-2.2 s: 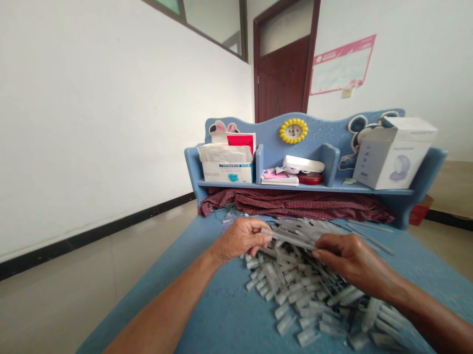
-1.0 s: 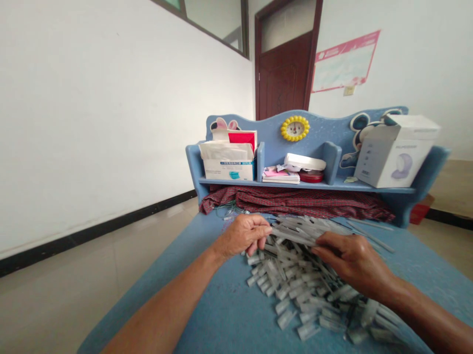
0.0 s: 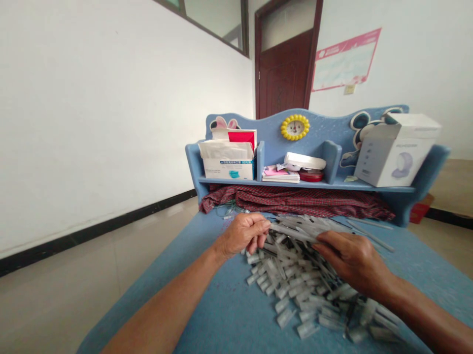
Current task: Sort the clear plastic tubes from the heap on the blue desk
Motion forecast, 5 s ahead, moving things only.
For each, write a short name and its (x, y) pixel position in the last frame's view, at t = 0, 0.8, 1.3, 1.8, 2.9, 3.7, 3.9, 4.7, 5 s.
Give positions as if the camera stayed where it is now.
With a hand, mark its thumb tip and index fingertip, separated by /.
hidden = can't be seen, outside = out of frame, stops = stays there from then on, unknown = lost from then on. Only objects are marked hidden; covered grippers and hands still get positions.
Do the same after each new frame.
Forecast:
clear plastic pen tube: (293, 233) (295, 240) (309, 264) (384, 281) hidden hidden hidden hidden hidden
clear plastic pen tube: hidden hidden hidden hidden hidden (279, 218) (287, 228) (286, 235) (287, 234)
left hand: (271, 224)/(266, 237) (278, 235)/(271, 241) (299, 266)/(282, 276) (238, 273)/(221, 296) (239, 218)/(237, 213) (258, 233)/(258, 233) (270, 242)/(270, 242) (274, 242)/(274, 245) (273, 239)/(272, 243)
right hand: (317, 246)/(317, 248) (315, 252)/(316, 257) (325, 277)/(339, 288) (402, 299)/(416, 311) (311, 222)/(320, 228) (310, 218)/(310, 222) (308, 220)/(305, 224) (306, 230)/(311, 241) (307, 229)/(310, 240)

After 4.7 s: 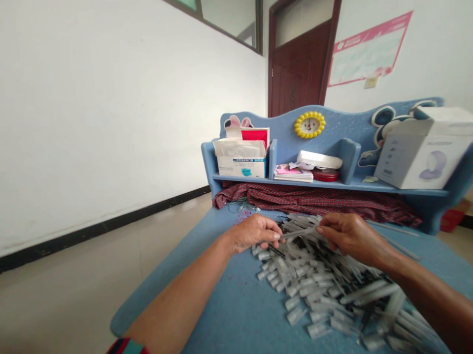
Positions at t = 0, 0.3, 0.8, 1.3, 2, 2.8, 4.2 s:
clear plastic pen tube: (297, 233) (298, 232) (299, 235) (288, 230) (256, 212) (267, 217) hidden
left hand: (285, 239)/(285, 242) (284, 235)/(283, 240) (283, 242)/(282, 244) (267, 232)/(266, 233) (246, 217)/(248, 217) (256, 219)/(256, 222) (268, 216)/(262, 223)
right hand: (318, 229)/(323, 240) (319, 228)/(323, 240) (319, 230)/(327, 242) (329, 226)/(342, 241) (317, 233)/(324, 240) (287, 230)/(292, 232) (381, 225)/(381, 236)

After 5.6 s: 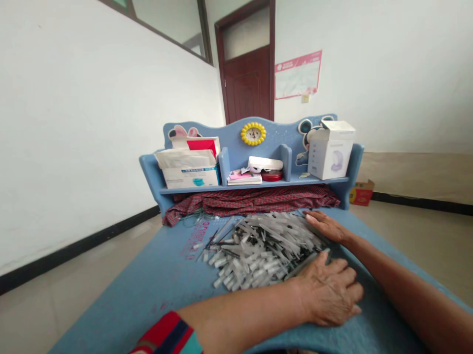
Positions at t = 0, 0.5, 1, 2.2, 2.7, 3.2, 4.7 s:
heap of clear plastic tubes: (265, 248) (262, 247) (256, 248) (239, 249) (237, 247) (239, 247) (249, 250)
left hand: (366, 313)/(356, 293) (355, 296)/(349, 284) (347, 293)/(340, 280) (317, 288)/(315, 275) (313, 286)/(309, 273) (315, 288)/(311, 275) (308, 329)/(312, 311)
right hand: (307, 217)/(302, 212) (301, 219)/(294, 213) (295, 224)/(290, 215) (275, 226)/(275, 215) (274, 223)/(275, 212) (280, 217)/(280, 211) (310, 204)/(310, 201)

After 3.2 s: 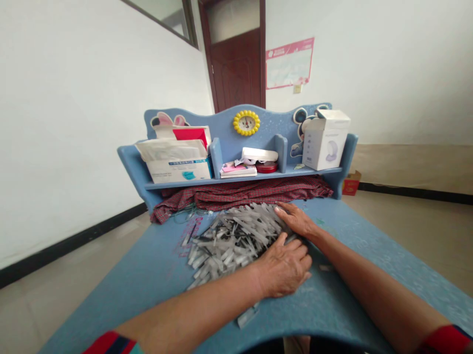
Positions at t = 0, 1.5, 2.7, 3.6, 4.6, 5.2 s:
heap of clear plastic tubes: (235, 242) (246, 244) (258, 260) (250, 261) (254, 251) (254, 251)
left hand: (313, 276)/(308, 265) (309, 317)/(311, 299) (272, 342)/(281, 316) (280, 347)/(286, 323) (285, 238)/(284, 234) (293, 249)/(295, 243)
right hand: (275, 209)/(275, 203) (304, 195)/(304, 193) (316, 245)/(313, 236) (307, 235)/(303, 227) (304, 231)/(307, 235) (313, 223)/(311, 229)

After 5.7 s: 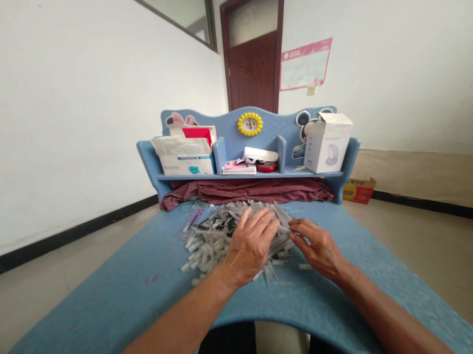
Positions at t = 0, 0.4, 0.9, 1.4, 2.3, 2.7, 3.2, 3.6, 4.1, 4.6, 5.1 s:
clear plastic pen tube: hidden hidden (229, 195) (232, 197) (244, 207) (244, 211) (249, 219) (250, 224) (254, 225) (264, 228) (262, 229)
thin black pen refill: hidden hidden hidden hidden (255, 253) (282, 218) (290, 206) (288, 210) (285, 212) (275, 221) hidden
left hand: (271, 234)/(281, 224) (259, 222)/(263, 221) (226, 201)/(229, 198) (228, 204)/(231, 203) (239, 212)/(241, 212) (244, 217)/(246, 219) (247, 224)/(250, 225) (249, 228)/(251, 231) (250, 230)/(252, 233) (262, 233)/(263, 235) (261, 227)/(261, 228)
right hand: (292, 236)/(286, 234) (291, 237)/(286, 226) (266, 248)/(263, 252) (267, 240)/(267, 239) (268, 247)/(272, 252) (303, 205)/(304, 211) (311, 199)/(312, 204) (309, 200)/(310, 206) (306, 201)/(307, 208) (285, 215)/(281, 220) (308, 236)/(301, 234)

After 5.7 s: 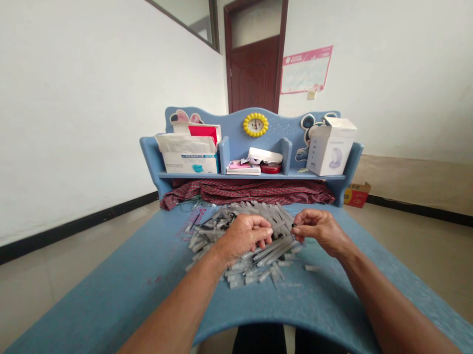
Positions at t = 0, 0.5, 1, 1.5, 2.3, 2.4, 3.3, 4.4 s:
left hand: (275, 232)/(274, 235) (275, 238)/(275, 239) stops
right hand: (293, 231)/(296, 227) (292, 230)/(292, 225) (291, 231)/(291, 226) (290, 232)/(290, 228) (288, 236)/(288, 231) (289, 236)/(288, 229) (289, 232)/(293, 243) (289, 227)/(292, 240)

